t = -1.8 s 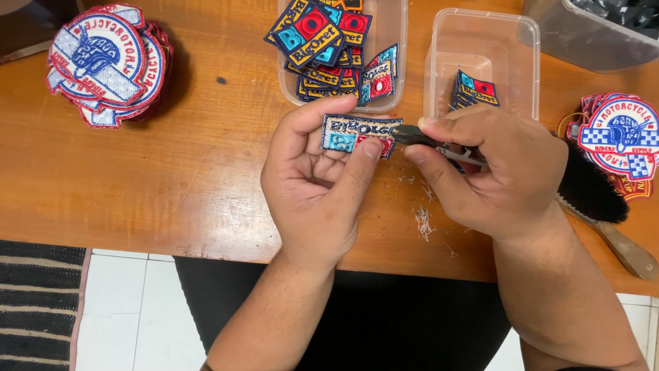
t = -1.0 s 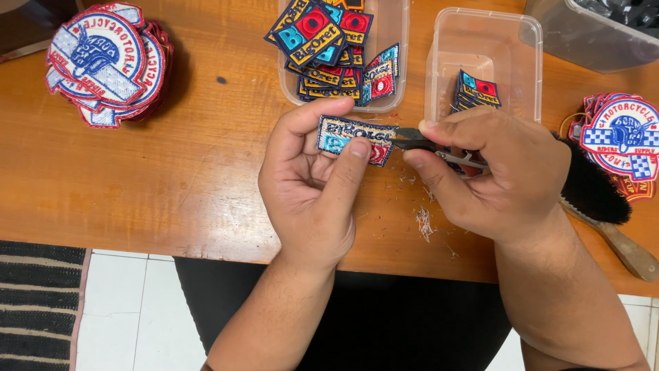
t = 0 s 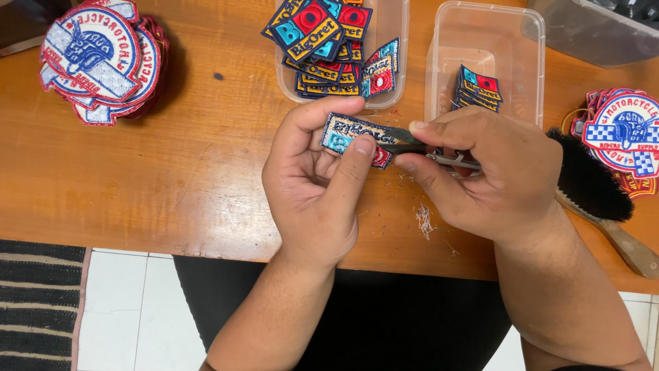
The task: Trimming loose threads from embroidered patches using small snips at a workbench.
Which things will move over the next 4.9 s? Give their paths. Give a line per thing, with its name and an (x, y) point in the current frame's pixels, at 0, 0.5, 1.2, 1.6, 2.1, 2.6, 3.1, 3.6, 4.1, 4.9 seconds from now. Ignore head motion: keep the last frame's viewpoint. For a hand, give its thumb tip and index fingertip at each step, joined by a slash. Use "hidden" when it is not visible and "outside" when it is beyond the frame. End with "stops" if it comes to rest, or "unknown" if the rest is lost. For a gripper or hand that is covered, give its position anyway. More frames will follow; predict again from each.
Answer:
black thread snips: (427, 150) (439, 142) (438, 142) (439, 143) (438, 145) (441, 150) (439, 153) (440, 152) (437, 153) (443, 150)
left hand: (367, 137)/(356, 107) (358, 134)/(345, 106) (363, 134)/(338, 110) (359, 133)/(337, 113) (362, 137)/(341, 116) (362, 142)/(347, 126) (379, 151)/(343, 122) (379, 148)/(360, 127) (380, 145)/(382, 135) (384, 147)/(385, 134)
right hand: (400, 154)/(422, 129) (415, 141)/(434, 125) (413, 139)/(433, 127) (415, 138)/(433, 129) (412, 141)/(434, 132) (415, 148)/(435, 134) (412, 151)/(433, 140) (413, 151)/(433, 138) (412, 152)/(428, 141) (418, 158)/(430, 138)

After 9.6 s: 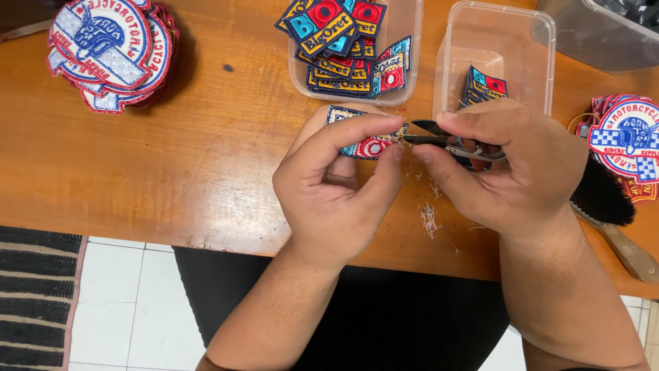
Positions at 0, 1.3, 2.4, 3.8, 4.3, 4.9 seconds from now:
right hand: (421, 146)/(452, 119) (424, 141)/(447, 129) (425, 139)/(448, 135) stops

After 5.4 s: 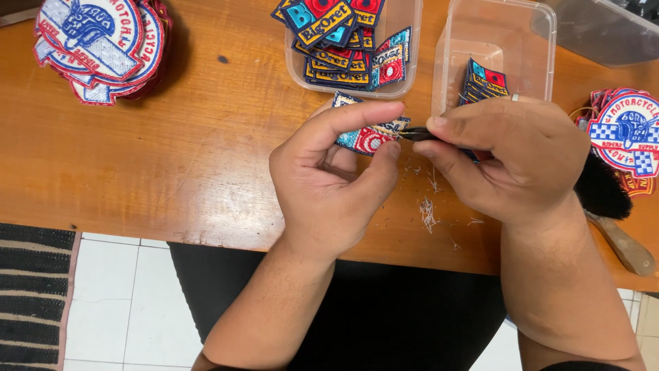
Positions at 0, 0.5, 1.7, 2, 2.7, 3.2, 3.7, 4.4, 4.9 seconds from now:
rectangular embroidered patch: (369, 126) (370, 127) (374, 125) (376, 125) (377, 122) (376, 123) (373, 126) (387, 128) (394, 129)
black thread snips: (442, 140) (443, 144) (444, 144) (443, 143) (451, 136) (450, 138) (469, 134) (448, 133) (448, 133)
left hand: (395, 138)/(397, 112) (395, 138)/(398, 108) (390, 139)/(402, 98) (392, 141)/(404, 99) (397, 139)/(401, 95) (398, 140)/(403, 97) (397, 135)/(393, 94) (400, 133)/(387, 107) (399, 136)/(396, 119)
right hand: (419, 136)/(438, 128) (418, 141)/(441, 131) (419, 139)/(444, 130) (418, 138)/(442, 129) (430, 130)/(449, 120) (428, 131)/(447, 124) (442, 132)/(465, 121) (425, 131)/(449, 114) (427, 136)/(446, 119)

